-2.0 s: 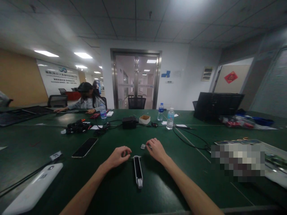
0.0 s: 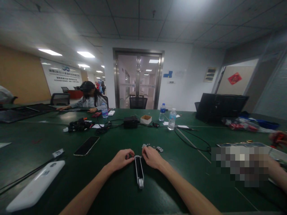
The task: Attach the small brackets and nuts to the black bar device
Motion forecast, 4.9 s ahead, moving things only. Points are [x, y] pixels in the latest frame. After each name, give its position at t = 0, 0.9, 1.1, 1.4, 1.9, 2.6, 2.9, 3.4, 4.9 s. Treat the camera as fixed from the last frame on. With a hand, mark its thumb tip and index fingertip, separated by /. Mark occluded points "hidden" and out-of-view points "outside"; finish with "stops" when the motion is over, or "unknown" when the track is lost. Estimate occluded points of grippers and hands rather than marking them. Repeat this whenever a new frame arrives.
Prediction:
right hand: [144, 153]/[143, 154] [137, 155]/[138, 155] [142, 153]/[141, 154] [144, 154]/[144, 156] [145, 150]/[145, 152] [150, 147]/[149, 146] [150, 149]/[150, 149] [140, 154]/[139, 154] [145, 157]/[144, 158]

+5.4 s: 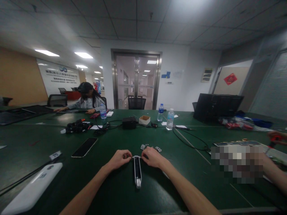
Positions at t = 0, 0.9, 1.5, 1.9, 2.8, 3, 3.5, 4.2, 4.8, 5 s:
right hand: [143, 157]/[143, 158] [145, 151]/[144, 150] [149, 148]/[148, 148] [147, 156]/[149, 155] [152, 154]/[152, 155] [152, 155]/[151, 156] [147, 158]/[148, 159] [135, 159]/[136, 156] [143, 158]/[142, 157] [143, 158]/[142, 158]

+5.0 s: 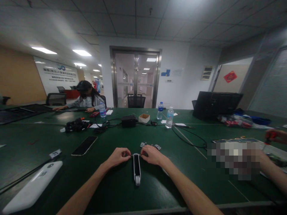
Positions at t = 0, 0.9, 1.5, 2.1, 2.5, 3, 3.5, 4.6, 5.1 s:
right hand: [142, 156]/[142, 156] [142, 156]/[142, 157] [142, 156]/[142, 157] [161, 144]/[160, 145] [154, 147]/[153, 146] [152, 145]/[152, 146] [136, 151]/[136, 152] [137, 152]/[136, 151] [141, 154]/[142, 155]

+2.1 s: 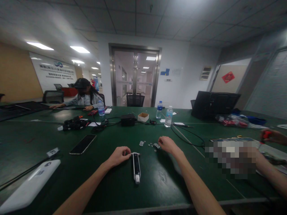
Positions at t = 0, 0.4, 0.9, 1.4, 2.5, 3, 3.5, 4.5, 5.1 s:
right hand: [160, 142]/[159, 144] [153, 146]/[152, 145] [151, 143]/[151, 145] [136, 150]/[135, 150] [136, 150]/[135, 149] [140, 153]/[141, 154] stops

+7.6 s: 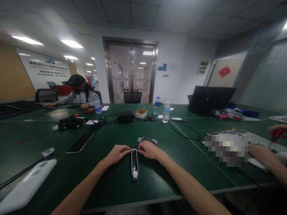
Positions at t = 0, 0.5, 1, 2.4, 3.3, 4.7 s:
right hand: [139, 151]/[139, 151] [139, 152]/[139, 151] [139, 151]/[139, 151] [148, 141]/[147, 141] [143, 144]/[140, 143] [147, 140]/[145, 140]

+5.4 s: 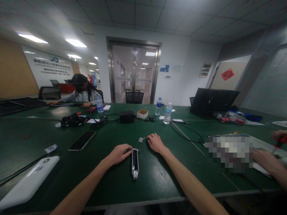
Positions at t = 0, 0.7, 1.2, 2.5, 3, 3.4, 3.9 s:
right hand: [148, 140]/[147, 138] [149, 140]/[149, 141] [154, 140]/[155, 140] [140, 148]/[139, 149] [142, 151]/[138, 149] [141, 150]/[138, 149] [141, 143]/[141, 141]

